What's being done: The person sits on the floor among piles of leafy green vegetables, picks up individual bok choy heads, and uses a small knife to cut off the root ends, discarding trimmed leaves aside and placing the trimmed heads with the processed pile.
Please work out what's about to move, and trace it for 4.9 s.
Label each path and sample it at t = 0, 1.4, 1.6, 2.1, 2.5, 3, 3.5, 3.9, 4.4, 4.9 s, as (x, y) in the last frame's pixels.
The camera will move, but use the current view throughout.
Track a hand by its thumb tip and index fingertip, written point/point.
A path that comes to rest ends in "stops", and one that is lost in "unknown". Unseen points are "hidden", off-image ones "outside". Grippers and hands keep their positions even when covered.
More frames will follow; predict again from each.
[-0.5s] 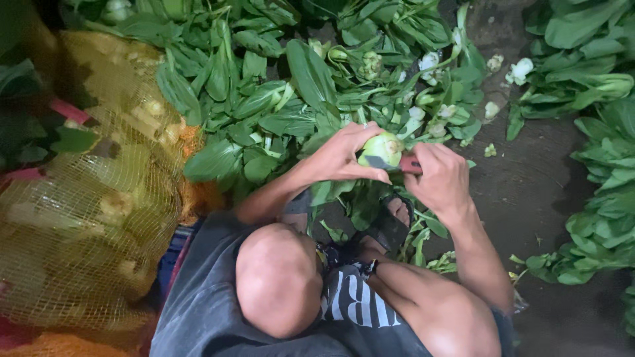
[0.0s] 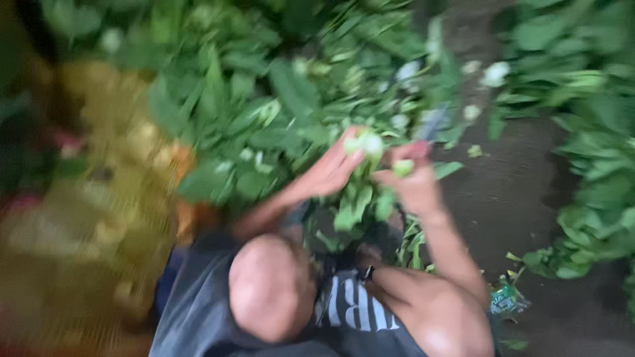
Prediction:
small red-handled knife: (425, 139) (399, 168) (406, 161) (386, 146) (395, 158) (373, 165) (410, 160) (444, 156) (498, 148) (376, 165)
small thin bok choy head: hidden hidden hidden (359, 183) (359, 192) (346, 167) (348, 175) (490, 167) hidden hidden
slender bok choy head: hidden hidden hidden hidden hidden hidden hidden hidden (266, 77) (357, 157)
left hand: (360, 157)/(365, 138) (346, 161)/(350, 145) (321, 146)/(324, 134) (341, 176)/(337, 163) (332, 185)/(329, 157) (352, 168)/(353, 149) (353, 174)/(358, 154) (302, 115)/(300, 99) (275, 95)/(260, 73) (362, 175)/(360, 152)
right hand: (379, 177)/(396, 164) (391, 169)/(390, 163) (398, 167)/(398, 158) (378, 165)/(369, 165) (372, 181)/(375, 170) (383, 173)/(389, 170) (408, 167)/(402, 161) (431, 175)/(431, 167) (461, 167)/(458, 155) (379, 170)/(392, 166)

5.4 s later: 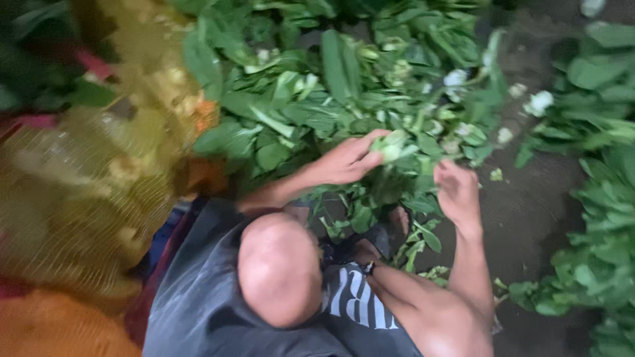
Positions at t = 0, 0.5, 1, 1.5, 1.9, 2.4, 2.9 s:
small red-handled knife: (446, 167) (517, 165) (481, 164) (490, 182) (491, 183) (435, 160) (474, 164)
slender bok choy head: (391, 151) (441, 189) (425, 195) (424, 202) (435, 195) (444, 177) (450, 183)
large bok choy head: hidden hidden outside (385, 87) (396, 80) (404, 154) (396, 163)
left hand: (383, 156)/(388, 140) (319, 56)/(313, 51) outside (373, 97)/(359, 82) (413, 74)/(397, 50) (413, 172)/(420, 140) (408, 162)/(420, 148)
right hand: (441, 170)/(431, 179) (471, 176)/(478, 170) (446, 178)/(448, 167) (453, 191)/(455, 186) (446, 188)/(457, 185) (432, 171)/(449, 162) (431, 179)/(445, 169)

